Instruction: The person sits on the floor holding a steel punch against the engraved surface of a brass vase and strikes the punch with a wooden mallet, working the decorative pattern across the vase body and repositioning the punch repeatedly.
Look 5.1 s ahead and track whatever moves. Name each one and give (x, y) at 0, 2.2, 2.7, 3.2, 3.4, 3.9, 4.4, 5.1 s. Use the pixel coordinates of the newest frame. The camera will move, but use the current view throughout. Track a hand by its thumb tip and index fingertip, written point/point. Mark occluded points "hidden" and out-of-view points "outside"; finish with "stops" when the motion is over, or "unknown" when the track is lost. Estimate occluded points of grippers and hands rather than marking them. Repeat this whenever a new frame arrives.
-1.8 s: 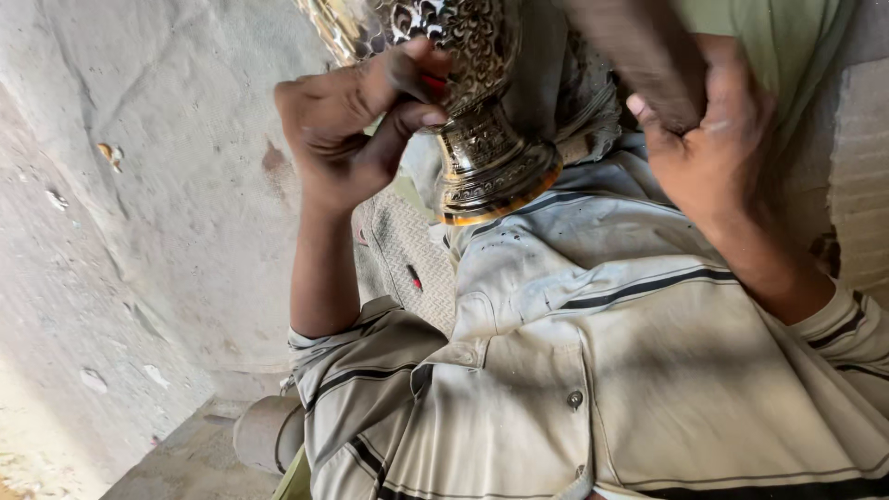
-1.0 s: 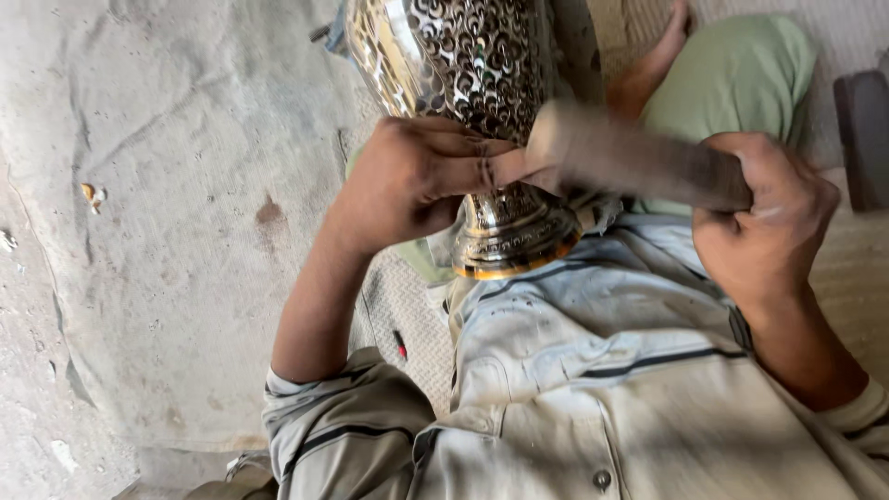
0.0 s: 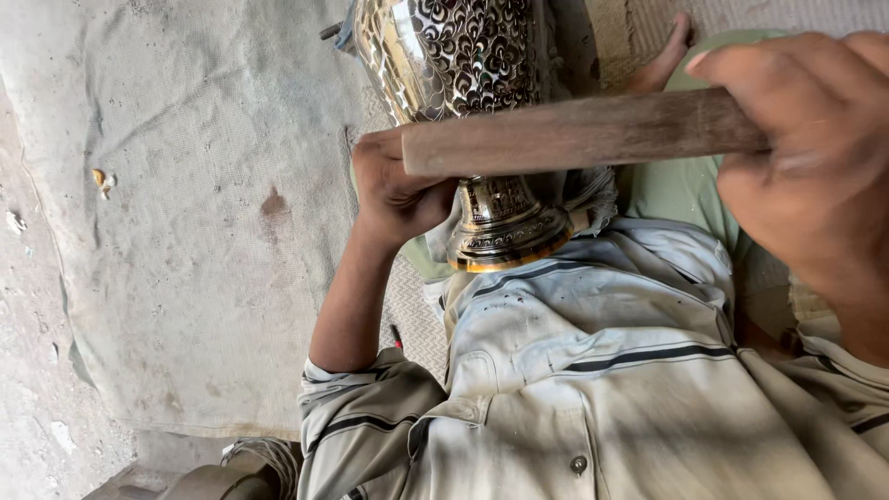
wooden mallet stick: (597, 132) hidden (608, 93) (606, 159) (605, 179) (592, 130) (583, 109) (641, 73)
steel punch: hidden (448, 161) (510, 160) hidden hidden hidden hidden (482, 139)
left hand: (464, 156)/(486, 144) (425, 168)/(444, 154) (471, 168)/(526, 130) (468, 204)/(498, 182) (470, 190)/(513, 169) (456, 162)/(485, 139) (461, 155)/(477, 141) (454, 158)/(471, 137)

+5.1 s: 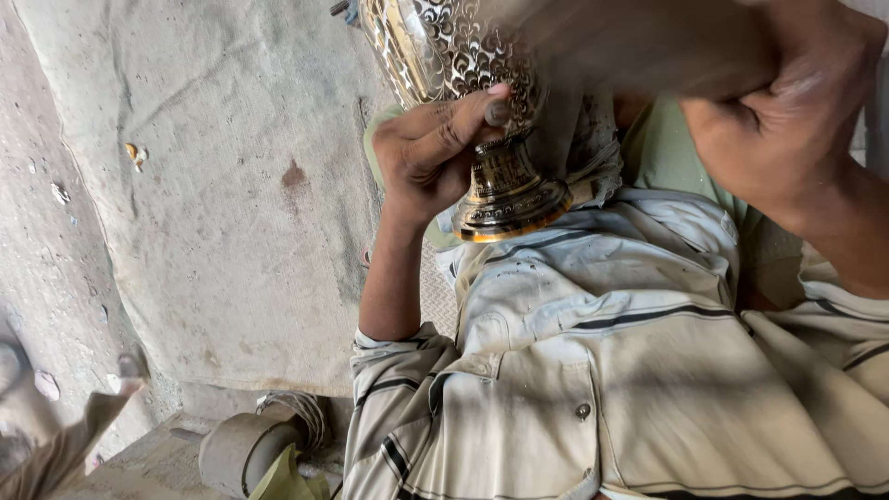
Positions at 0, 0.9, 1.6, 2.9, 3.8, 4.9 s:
wooden mallet stick: (653, 44) (755, 41) (577, 29) (502, 98) (476, 93) (455, 112)
steel punch: (497, 114) (499, 117) (487, 115) (443, 171) (434, 163) (435, 166)
left hand: (470, 133)/(486, 112) (472, 133)/(489, 114) (469, 134)/(482, 104) (454, 149)/(461, 156) (445, 143)/(435, 143) (445, 147)/(449, 134)
right hand: (705, 66)/(671, 33) (714, 79)/(675, 44) (744, 55)/(711, 30) (669, 45)/outside (655, 57)/(604, 13) (618, 61)/(575, 26)

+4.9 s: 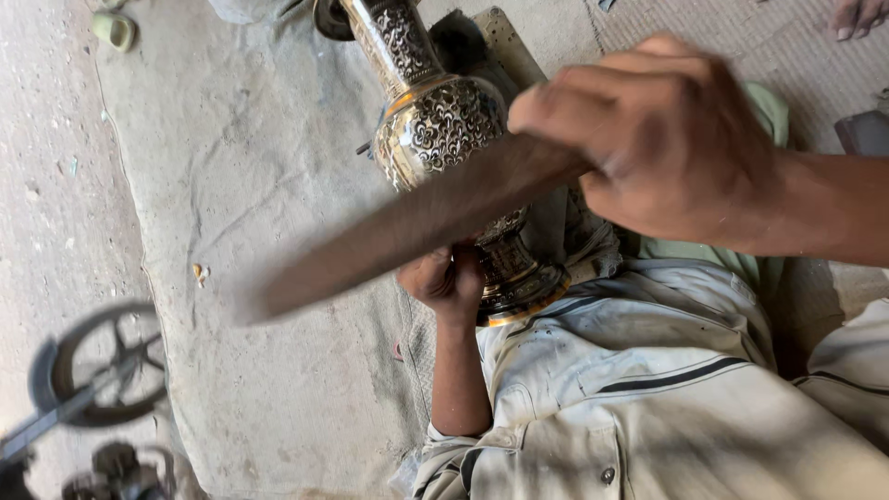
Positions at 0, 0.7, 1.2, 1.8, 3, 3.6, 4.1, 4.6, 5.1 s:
wooden mallet stick: (451, 206) (506, 146) (556, 109) (524, 130) (476, 149) (453, 154) (527, 92) (421, 46) (345, 46)
steel punch: (447, 253) (466, 213) (454, 208) (460, 216) (453, 218) (455, 209) (425, 201) (443, 210) (441, 206)
left hand: (456, 236)/(454, 225) (464, 215)/(461, 191) (457, 211)/(445, 185) (460, 217)/(457, 198) (458, 219)/(446, 199) (458, 215)/(458, 201) (451, 207)/(431, 187) (452, 213)/(426, 191) (452, 210)/(422, 186)
right hand: (582, 149)/(538, 129) (599, 100)/(568, 81) (650, 113)/(592, 73) (628, 103)/(561, 69) (600, 109)/(548, 77) (581, 118)/(517, 83) (615, 94)/(561, 55) (529, 61)/(491, 30) (546, 24)/(471, 2)

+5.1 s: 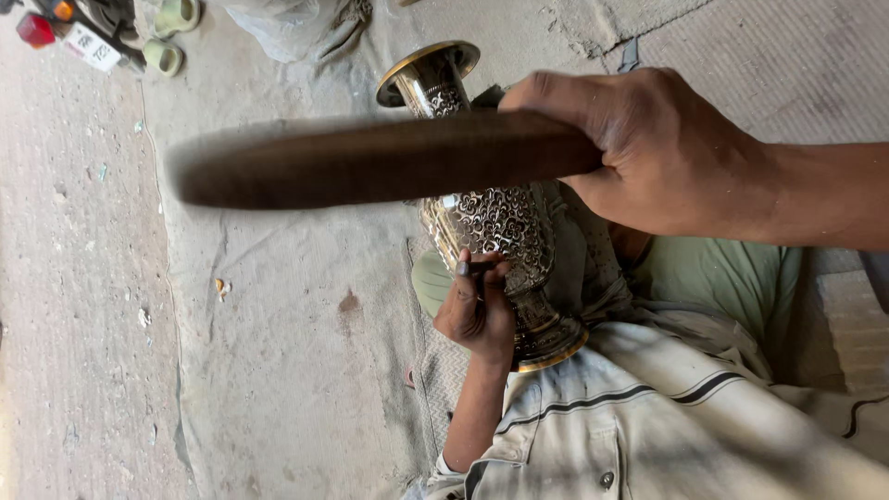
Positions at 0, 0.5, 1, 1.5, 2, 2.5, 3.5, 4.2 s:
wooden mallet stick: (424, 158) (538, 197) (521, 198) (458, 226) (450, 234) (565, 154) (535, 236) (528, 234)
steel punch: (478, 267) (476, 280) (474, 265) (476, 264) (479, 262) (421, 255) (489, 280) (489, 278)
left hand: (486, 268)/(465, 252) (481, 269)/(470, 254) (477, 270)/(465, 253) (480, 266)/(475, 256) (485, 264)/(476, 250) (458, 272)/(426, 239) (493, 265)/(492, 261) (493, 268)/(487, 261)
right hand: (580, 153)/(524, 135) (590, 148)/(527, 151) (572, 157)/(536, 152) (560, 178)/(516, 173) (555, 194)/(531, 185) (620, 202)/(619, 164) (602, 211)/(541, 185) (606, 209)/(557, 191)

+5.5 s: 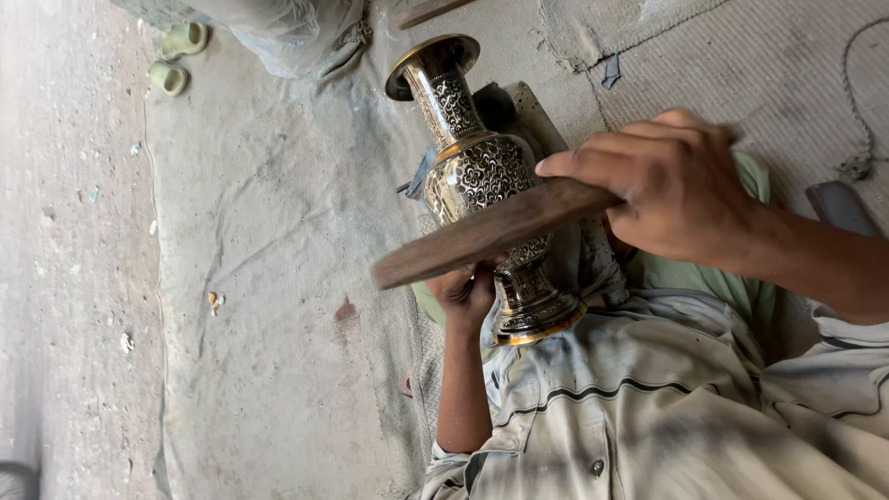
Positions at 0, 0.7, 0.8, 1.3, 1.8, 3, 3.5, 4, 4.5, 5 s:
wooden mallet stick: (528, 215) (522, 205) (554, 202) (543, 193) (566, 135) (481, 152) (504, 155) (469, 139) (468, 134) (526, 166)
steel punch: hidden (483, 253) (483, 250) (482, 238) (481, 225) (465, 231) (462, 230) (464, 224) (467, 221) (474, 231)
left hand: (492, 255)/(483, 253) (481, 252)/(480, 242) (482, 252)/(481, 240) (484, 247)/(479, 228) (488, 236)/(473, 205) (473, 237)/(462, 217) (471, 236)/(465, 219) (477, 236)/(465, 215) (480, 236)/(462, 207) (479, 239)/(469, 214)
right hand: (618, 188)/(560, 160) (608, 192)/(575, 173) (618, 185)/(583, 171) (604, 174)/(552, 146) (604, 134)/(576, 105) (567, 127)/(521, 104) (560, 128)/(514, 122) (556, 123)/(521, 119) (551, 137)/(515, 113) (586, 130)/(553, 122)

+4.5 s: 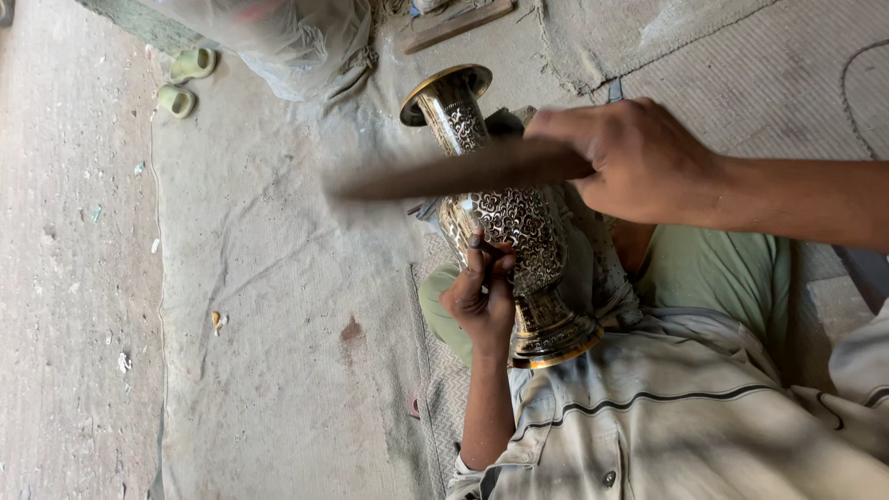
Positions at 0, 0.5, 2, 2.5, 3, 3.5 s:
wooden mallet stick: (493, 168) (545, 197) (671, 148) (591, 209) (652, 170) (606, 215)
steel punch: (486, 247) (491, 256) (487, 228) (525, 241) stops
left hand: (498, 261)/(482, 234) (496, 263)/(487, 240) (500, 242)/(493, 208) (526, 253)/(549, 211) (522, 252)/(536, 216) (515, 249)/(535, 218)
right hand: (571, 171)/(537, 149) (601, 165)/(571, 157) (666, 214)/(688, 176) (631, 253)/(635, 213) (661, 227)/(665, 207) (672, 245)/(666, 204)

